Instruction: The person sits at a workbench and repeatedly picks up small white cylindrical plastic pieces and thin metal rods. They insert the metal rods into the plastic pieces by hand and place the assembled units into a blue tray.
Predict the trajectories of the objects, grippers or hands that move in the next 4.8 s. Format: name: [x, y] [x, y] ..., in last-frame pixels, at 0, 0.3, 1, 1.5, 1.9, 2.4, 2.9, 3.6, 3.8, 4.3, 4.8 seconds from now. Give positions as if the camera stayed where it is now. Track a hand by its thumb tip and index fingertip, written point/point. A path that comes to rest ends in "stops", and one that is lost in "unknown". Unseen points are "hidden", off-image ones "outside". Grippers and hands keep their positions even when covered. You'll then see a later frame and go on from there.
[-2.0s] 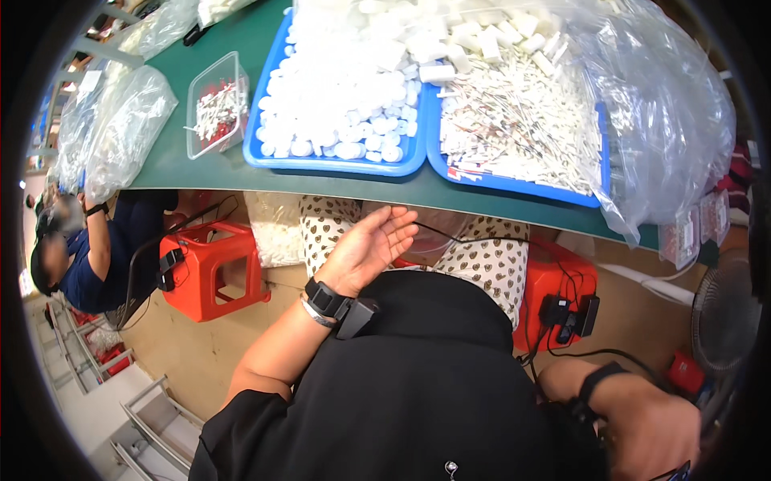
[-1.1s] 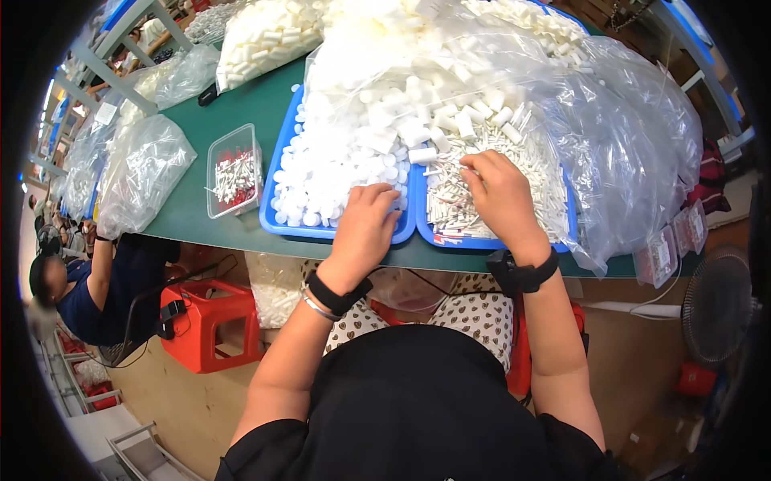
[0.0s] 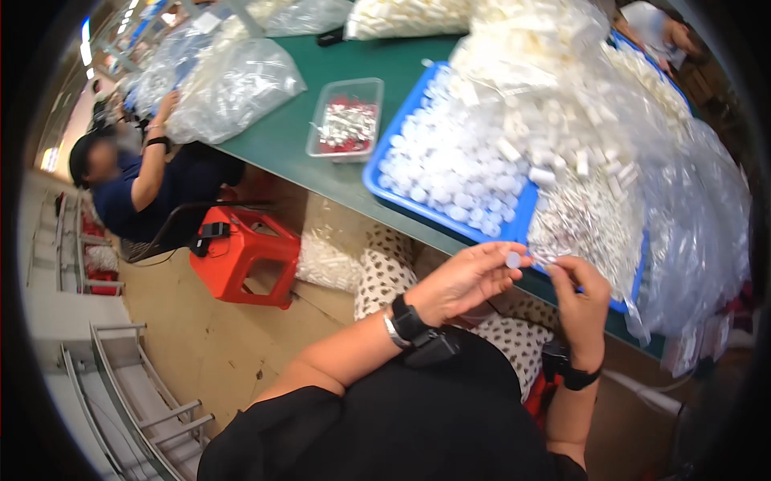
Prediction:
round translucent plastic cap: [513, 260] [506, 266] [506, 270] [512, 278] [519, 279] [511, 266] [502, 247] [498, 247] [510, 257] [499, 252] [508, 246]
thin white-tipped rod: [542, 263] [529, 281] [535, 279] [522, 284] [522, 284] [526, 284] [524, 258] [520, 258] [520, 263] [518, 268] [523, 269]
white plastic cylinder: [542, 176] [542, 176] [542, 176] [542, 176] [542, 176] [542, 176] [542, 176] [542, 176] [542, 176] [533, 171] [532, 252]
left hand: [503, 244]/[520, 247] [497, 253]/[515, 255] [501, 258]/[514, 259] [509, 268]/[522, 271] [512, 273]/[527, 277] [502, 256]/[514, 258] [495, 242]/[508, 237] [495, 243]/[505, 235] [506, 254]/[515, 242] [492, 244]/[507, 241] [500, 238]/[518, 237]
right hand: [555, 268]/[559, 263] [538, 290]/[544, 286] [541, 289]/[548, 283] [527, 293]/[533, 288] [524, 286]/[519, 289] [552, 256]/[550, 253] [547, 272]/[549, 266] [541, 269]/[543, 265] [531, 264]/[527, 271] [541, 180]/[545, 175] [529, 261]/[531, 249]

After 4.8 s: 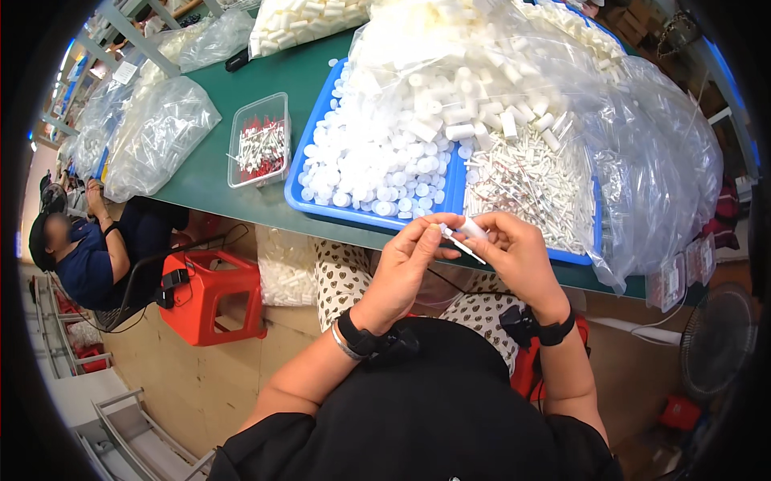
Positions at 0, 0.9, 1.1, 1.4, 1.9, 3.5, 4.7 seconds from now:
round translucent plastic cap: [443, 230] [460, 261] [447, 261] [451, 269] [425, 242] [442, 274] hidden
thin white-tipped rod: [465, 249] [480, 278] [483, 284] [481, 300] [466, 253] hidden hidden
white plastic cylinder: [472, 230] [473, 272] [465, 270] [466, 284] [447, 249] [455, 277] [437, 288]
left hand: [431, 223]/[453, 218] [471, 272]/[472, 244] [466, 264]/[466, 259] [468, 267]/[474, 268] [440, 234]/[448, 240] [440, 254]/[471, 249] [420, 271]/[446, 274]
right hand: [472, 239]/[472, 226] [491, 266]/[490, 264] [576, 188]/[577, 178] [568, 156]/[557, 143] [527, 226]/[529, 203] [455, 287]/[458, 265] [432, 293]/[434, 286]

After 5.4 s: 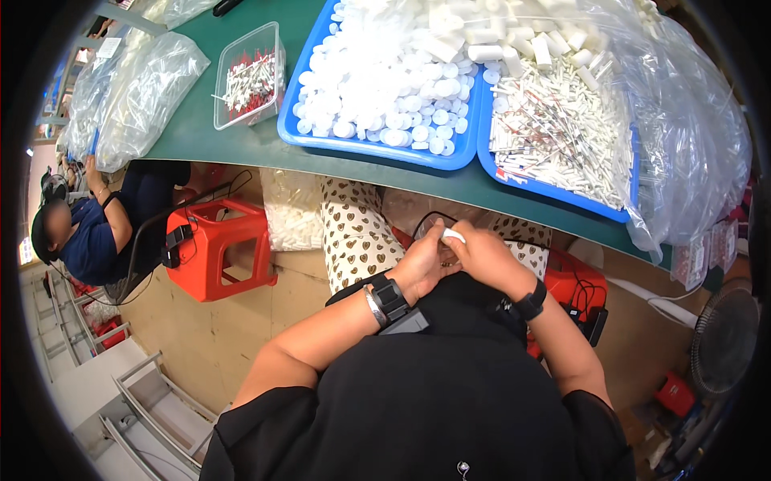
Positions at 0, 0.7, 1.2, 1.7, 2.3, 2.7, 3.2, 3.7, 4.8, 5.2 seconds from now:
thin white-tipped rod: hidden hidden hidden hidden hidden hidden hidden [574, 135] [492, 205] [489, 203]
left hand: [442, 223]/[462, 230] [411, 220]/[415, 219] [376, 203]/[386, 200] [356, 228]/[369, 225] [366, 220]/[372, 216] [326, 191]/[345, 183] [452, 143]/[457, 126] [463, 129]/[459, 117] [470, 195]/[490, 193] [477, 195]/[494, 198]
right hand: [450, 238]/[455, 232] [491, 206]/[488, 212] [502, 239]/[499, 241] [521, 209]/[518, 212] [500, 251]/[512, 263] [522, 255]/[522, 254] [555, 165]/[552, 160] [571, 146]/[580, 136] [502, 216]/[501, 202] [502, 219]/[496, 204]

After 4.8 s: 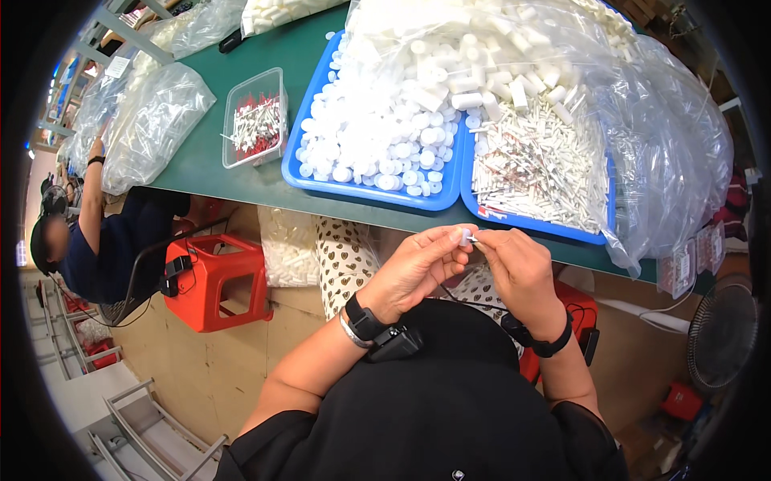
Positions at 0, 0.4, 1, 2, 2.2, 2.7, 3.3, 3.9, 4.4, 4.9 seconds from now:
round translucent plastic cap: [465, 236] [466, 234] [462, 222] [448, 206] [449, 208] [465, 221] [449, 205] [451, 214] [444, 214] [447, 203]
thin white-tipped rod: [473, 239] [472, 237] [478, 246] [475, 220] [474, 221] [477, 228] [472, 215] [473, 231] [464, 231] [472, 221]
white plastic cylinder: [519, 94] [519, 94] [519, 94] [519, 94] [519, 94] [519, 94] [519, 94] [513, 93] [512, 97] [526, 142]
left hand: [454, 231]/[472, 228] [461, 231]/[477, 233] [449, 216]/[466, 211] [437, 202]/[451, 190] [439, 206]/[452, 192] [458, 222]/[467, 201] [441, 205]/[452, 192] [439, 204]/[457, 202] [432, 204]/[450, 204] [435, 198]/[456, 191]
right hand: [483, 248]/[482, 236] [485, 252]/[478, 238] [528, 200]/[526, 197] [497, 237]/[497, 222] [495, 237]/[496, 222] [486, 235]/[482, 231] [484, 183]/[488, 181] [514, 104]/[523, 98] [511, 104]/[519, 100] [524, 157]/[529, 145]

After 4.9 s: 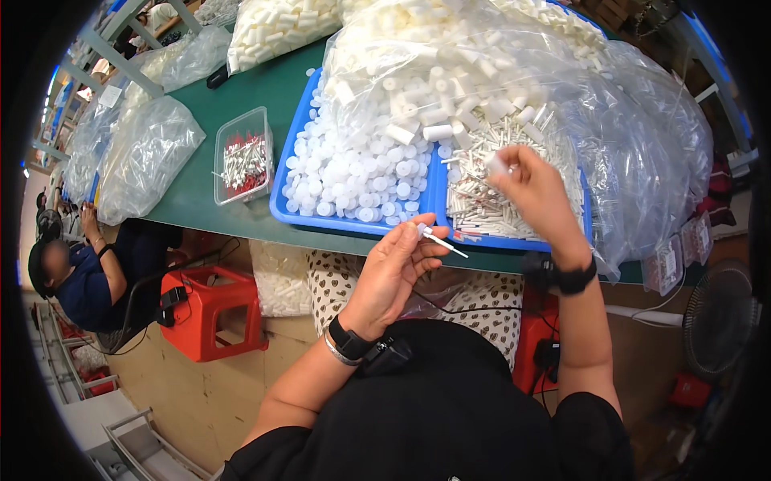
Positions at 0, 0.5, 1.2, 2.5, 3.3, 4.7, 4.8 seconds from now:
round translucent plastic cap: [424, 230] [450, 250] [435, 254] [437, 278] [430, 260] [426, 264] [425, 264]
thin white-tipped rod: [448, 245] [476, 261] [467, 281] hidden hidden hidden hidden
white plastic cylinder: [496, 166] [463, 252] [456, 267] [447, 278] [441, 266] stops
left hand: [411, 226]/[432, 218] [445, 248]/[458, 239] [446, 256]/[454, 246] [463, 284]/[473, 249] [430, 241]/[459, 231] [412, 245]/[449, 241] [409, 244]/[449, 241]
right hand: [496, 180]/[500, 168] [465, 262]/[478, 255] [582, 193]/[579, 183] [458, 285]/[449, 270] [437, 272]/[443, 251] [433, 276]/[437, 264] [434, 276]/[436, 266]

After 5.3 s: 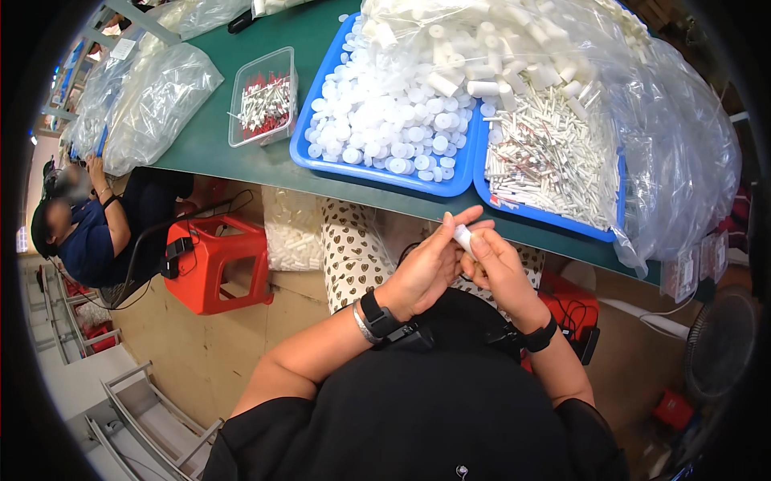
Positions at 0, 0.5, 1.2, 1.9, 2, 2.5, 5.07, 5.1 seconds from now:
round translucent plastic cap: [460, 231] [455, 242] [453, 241] [443, 266] [454, 267] hidden hidden hidden
white plastic cylinder: [466, 239] [461, 248] [461, 252] [455, 271] [466, 271] hidden hidden hidden
left hand: [447, 213]/[481, 215] [451, 221]/[484, 222] [448, 222]/[481, 227] [425, 230]/[449, 234] [407, 231]/[426, 231] [424, 204]/[433, 197] [471, 215]/[488, 215] [470, 215]/[488, 215]
right hand: [474, 237]/[460, 245] [458, 249]/[459, 245] [470, 237]/[451, 259] [450, 279]/[459, 264] [459, 276]/[469, 265] [509, 229]/[509, 223] [499, 230]/[500, 223] [498, 230]/[498, 223]

